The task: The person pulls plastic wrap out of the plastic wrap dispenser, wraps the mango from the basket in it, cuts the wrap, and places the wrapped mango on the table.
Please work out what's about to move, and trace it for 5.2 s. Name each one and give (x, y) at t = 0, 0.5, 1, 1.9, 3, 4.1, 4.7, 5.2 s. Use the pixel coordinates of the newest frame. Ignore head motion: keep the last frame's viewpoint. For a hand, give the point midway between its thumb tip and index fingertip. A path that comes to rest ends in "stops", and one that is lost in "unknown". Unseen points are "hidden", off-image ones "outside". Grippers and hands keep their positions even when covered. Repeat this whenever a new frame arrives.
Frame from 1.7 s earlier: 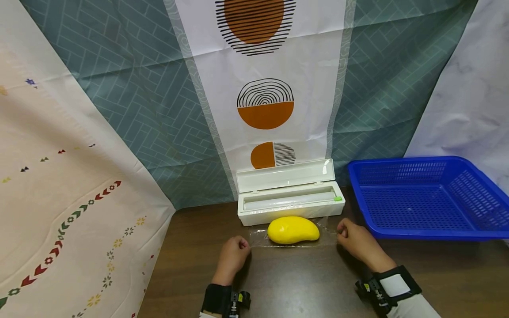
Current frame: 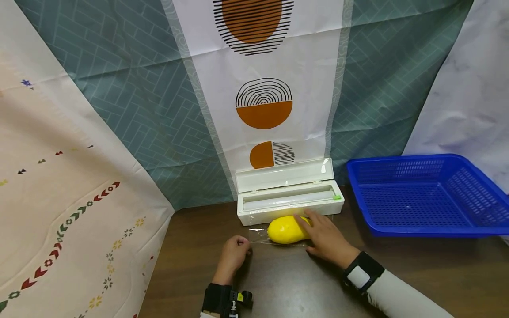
yellow mango: (292, 230) (292, 230) (292, 229) (293, 233) (295, 232) (294, 224) (294, 214) (291, 201)
clear plastic wrap sheet: (288, 234) (288, 233) (288, 232) (291, 231) (294, 221) (294, 222) (294, 217) (293, 211)
left hand: (245, 246) (245, 246) (245, 245) (286, 238) (287, 235) (283, 227) (282, 219) (279, 207)
right hand: (298, 233) (298, 230) (297, 228) (299, 234) (303, 231) (305, 220) (306, 211) (305, 199)

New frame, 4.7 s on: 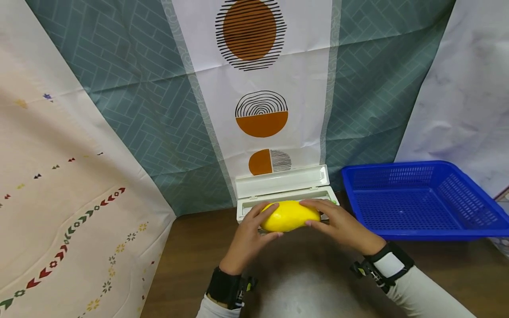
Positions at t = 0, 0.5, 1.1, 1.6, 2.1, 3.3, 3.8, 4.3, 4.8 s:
yellow mango: (289, 216) (287, 203) (286, 196) (286, 193) (286, 192) (288, 197) (289, 210) (289, 219) (292, 224)
clear plastic wrap sheet: (289, 219) (289, 213) (290, 210) (289, 210) (289, 210) (289, 214) (290, 222) (293, 228) (295, 233)
left hand: (279, 221) (275, 209) (275, 200) (274, 198) (273, 196) (272, 198) (277, 211) (275, 219) (278, 223)
right hand: (301, 213) (300, 202) (300, 193) (300, 191) (301, 189) (304, 190) (305, 199) (322, 208) (320, 239)

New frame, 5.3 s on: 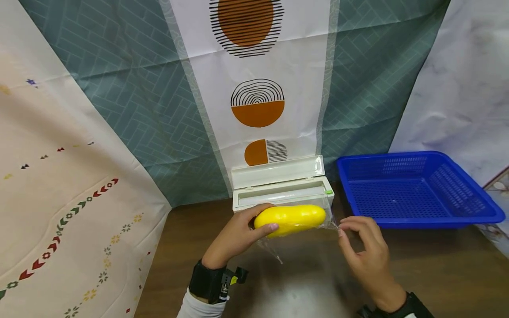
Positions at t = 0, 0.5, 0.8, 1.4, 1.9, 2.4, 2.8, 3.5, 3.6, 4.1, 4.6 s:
yellow mango: (290, 218) (292, 230) (293, 233) (289, 231) (288, 229) (288, 227) (288, 225) (289, 225) (290, 225) (290, 229) (291, 231)
left hand: (276, 219) (279, 229) (280, 231) (277, 229) (277, 229) (266, 218) (241, 236) (259, 263) (254, 265) (233, 257) (231, 249)
right hand: (339, 230) (349, 226) (344, 226) (272, 224) (272, 232) (273, 228) (273, 225) (275, 226) (275, 226) (276, 230) (277, 231)

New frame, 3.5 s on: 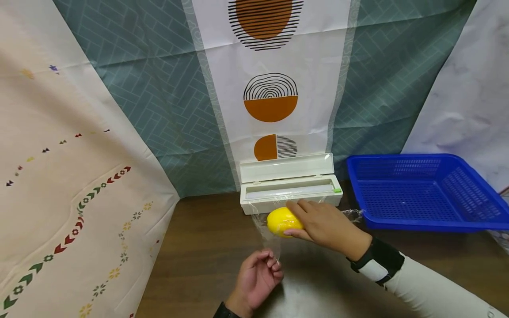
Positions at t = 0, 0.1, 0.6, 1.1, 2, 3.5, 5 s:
left hand: (266, 256) (261, 257) (241, 249) (239, 241) (290, 228) (283, 222) (284, 216)
right hand: (284, 221) (284, 221) (284, 225) (285, 226) (285, 217) (294, 222) (295, 216)

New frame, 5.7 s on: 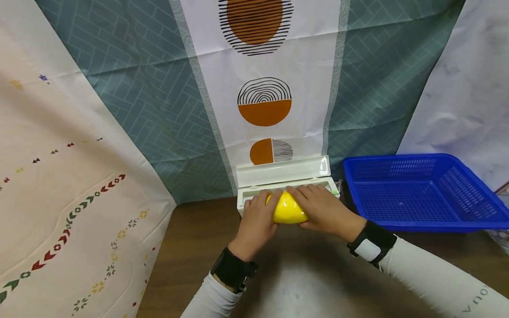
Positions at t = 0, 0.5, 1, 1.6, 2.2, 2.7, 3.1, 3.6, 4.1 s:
yellow mango: (289, 207) (289, 200) (289, 197) (288, 191) (288, 186) (288, 184) (290, 192) (294, 211) (297, 232)
clear plastic wrap sheet: (289, 205) (289, 198) (289, 195) (288, 189) (288, 184) (288, 182) (290, 189) (294, 206) (296, 223)
left hand: (279, 206) (278, 200) (277, 196) (277, 191) (278, 187) (277, 185) (278, 192) (281, 211) (284, 234)
right hand: (290, 207) (290, 200) (290, 196) (290, 190) (290, 185) (291, 182) (293, 189) (295, 207) (299, 231)

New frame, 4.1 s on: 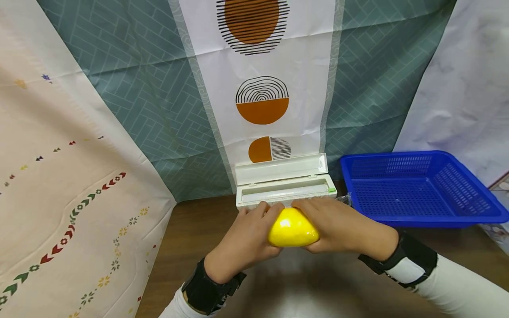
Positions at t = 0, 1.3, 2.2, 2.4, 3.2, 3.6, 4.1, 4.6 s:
yellow mango: (293, 227) (298, 245) (297, 247) (296, 246) (295, 246) (293, 244) (294, 238) (294, 232)
clear plastic wrap sheet: (293, 218) (292, 227) (291, 229) (290, 228) (290, 228) (290, 228) (291, 225) (292, 224)
left hand: (281, 229) (284, 252) (284, 257) (285, 254) (281, 257) (271, 238) (297, 240) (292, 234)
right hand: (296, 226) (319, 234) (295, 245) (287, 251) (288, 249) (288, 247) (288, 242) (289, 238)

